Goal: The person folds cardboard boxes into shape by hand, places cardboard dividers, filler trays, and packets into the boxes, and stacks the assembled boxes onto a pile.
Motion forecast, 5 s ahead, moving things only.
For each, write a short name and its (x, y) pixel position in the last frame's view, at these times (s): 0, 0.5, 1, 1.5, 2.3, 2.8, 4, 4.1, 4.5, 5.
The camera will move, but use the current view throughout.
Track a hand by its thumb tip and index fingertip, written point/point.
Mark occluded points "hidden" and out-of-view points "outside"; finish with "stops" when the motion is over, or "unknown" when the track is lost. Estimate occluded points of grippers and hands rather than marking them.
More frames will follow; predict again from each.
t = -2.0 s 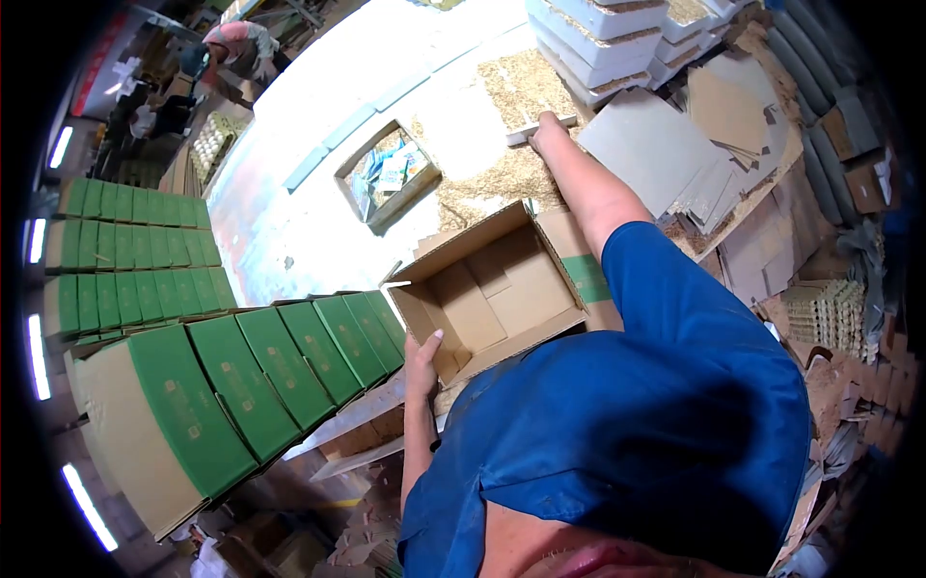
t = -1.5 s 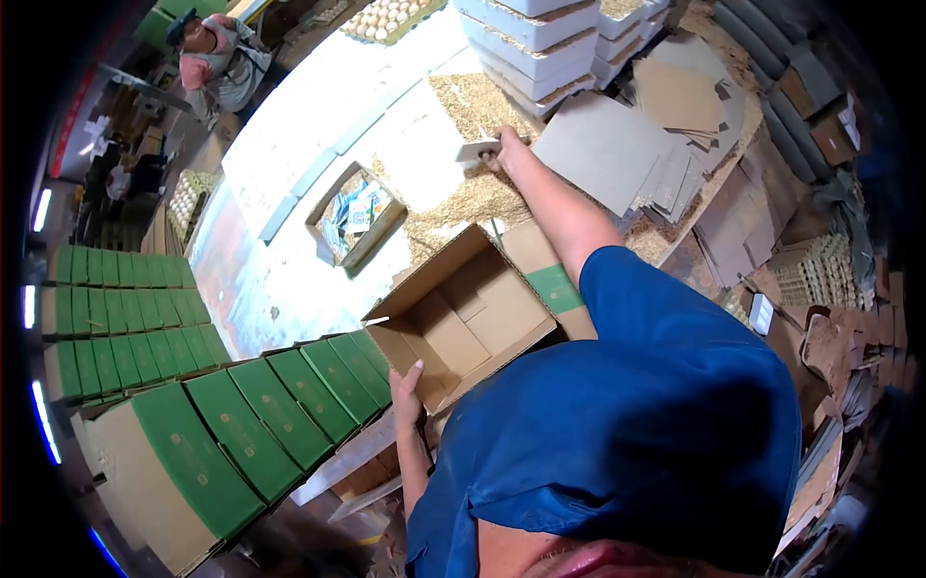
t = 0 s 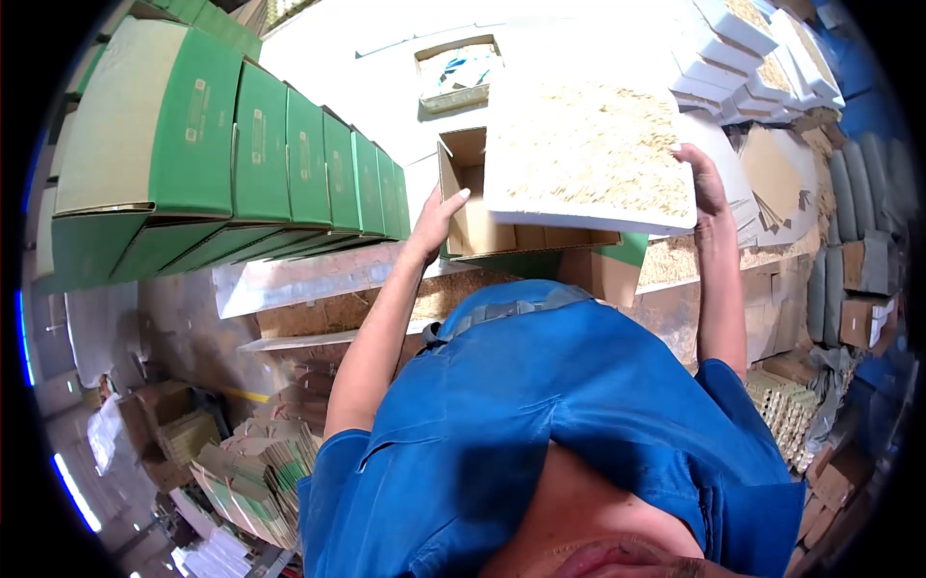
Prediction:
green and brown assembled cardboard box: (518, 224) (524, 245) (524, 219) (528, 192) stops
white foam tray filled with husks: (589, 152) (533, 181) (526, 176) (535, 192) (529, 192) (526, 198) hidden hidden hidden hidden
cardboard divider sheet: (719, 156) (719, 156) (719, 156) (719, 156) (719, 156) (722, 119) (535, 171) (531, 172) (510, 189) (538, 200)
small colorful packet: hidden hidden hidden hidden hidden hidden hidden hidden (453, 75) (530, 127)
left hand: (465, 194)/(466, 178) (455, 197)/(464, 189) (432, 182)/(456, 186) (512, 214)/(518, 157) (547, 245)/(569, 177) (553, 239)/(584, 190) (457, 81)/(445, 84) (460, 82)/(450, 84) (456, 72)/(453, 76) (513, 137)/(511, 138)
right hand: (674, 150)/(648, 140) (605, 151)/(589, 152) (594, 155)/(587, 165) (596, 181)/(592, 148) (680, 196)/(696, 177) (749, 150)/(748, 140) (568, 129)/(562, 118) (551, 126)/(546, 118) (552, 179)/(541, 157) (595, 185)/(586, 164)

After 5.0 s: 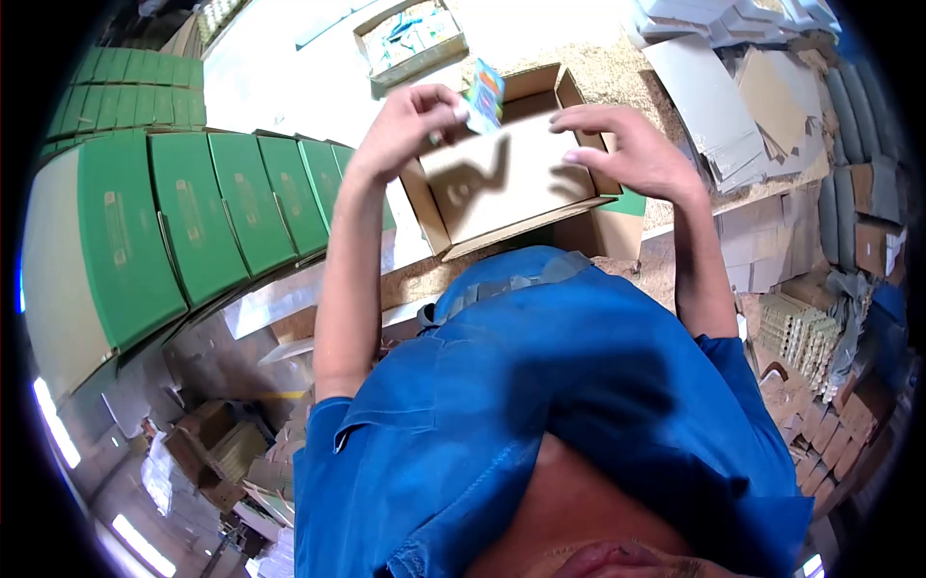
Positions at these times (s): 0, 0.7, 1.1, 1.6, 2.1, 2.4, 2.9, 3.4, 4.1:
green and brown assembled cardboard box: (503, 169) (501, 174) (490, 166) (500, 159) hidden hidden (48, 361) hidden (77, 184)
stack of green cardboard boxes: (188, 224) (188, 224) (188, 224) (188, 224) (188, 224) (188, 224) (188, 224) (197, 220) (253, 124)
left hand: (464, 114)/(463, 115) (434, 196)/(420, 178) (460, 213)/(424, 169) (417, 227)/(401, 196) (89, 396)/(84, 377) (97, 387)/(90, 359) (102, 388)/(92, 362) (179, 312)/(183, 277) (256, 207)/(265, 192)
right hand: (572, 155)/(559, 129) (570, 157)/(564, 137) (543, 161)/(550, 116) (568, 146)/(555, 143) unknown

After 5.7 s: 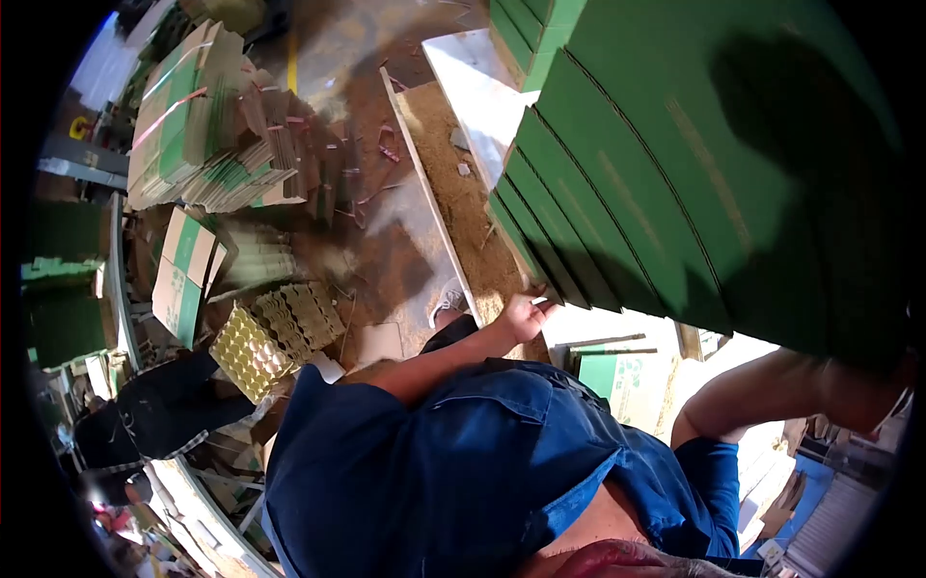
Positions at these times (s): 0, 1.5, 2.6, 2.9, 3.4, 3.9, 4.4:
stack of green cardboard boxes: (666, 195) hidden outside outside outside stops
flattened green and brown box: (622, 387) (622, 387) (622, 387) (622, 387) (622, 387) (622, 387) (600, 405)

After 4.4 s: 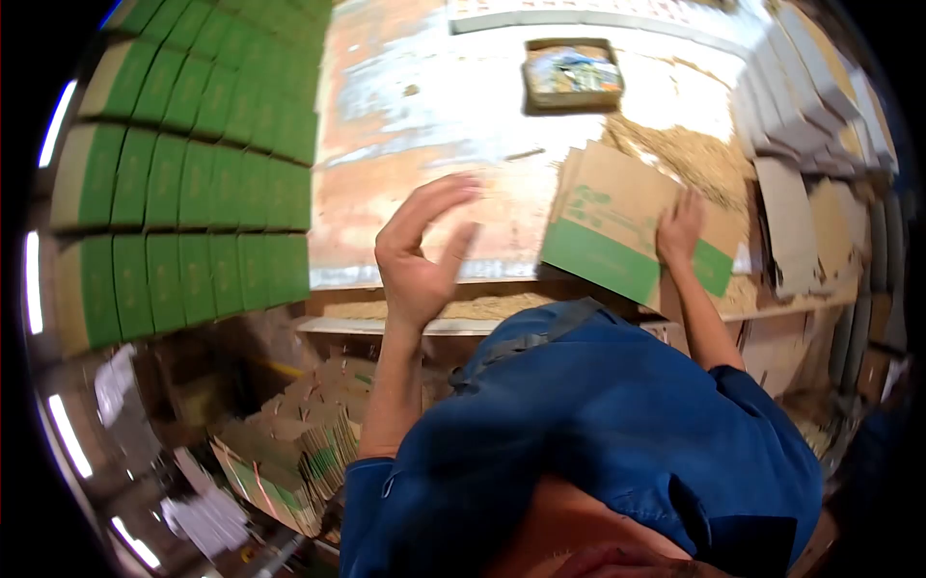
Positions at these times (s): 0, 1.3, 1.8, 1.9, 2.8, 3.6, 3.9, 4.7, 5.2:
flattened green and brown box: (634, 231) (642, 239) (641, 237) (637, 235) (670, 254) stops
brown cardboard sheet: hidden hidden (649, 304) (649, 304) (649, 304) (649, 304) (650, 299) (700, 307) (701, 348)
brown cardboard sheet: hidden hidden (709, 320) (709, 320) (709, 320) (709, 320) (709, 320) (709, 320) (712, 340)
left hand: (466, 227)/(464, 198) (594, 216)/(588, 184) (594, 213)/(592, 192) (594, 214)/(592, 194) (688, 252)/(706, 230) unknown
right hand: (667, 209)/(687, 187) (646, 366)/(643, 357) (610, 419)/(607, 420) (613, 419)/(610, 420) (622, 424)/(618, 421) (646, 307)/(662, 306) (652, 309)/(658, 305) (703, 317)/(698, 324) (694, 358)/(690, 353)

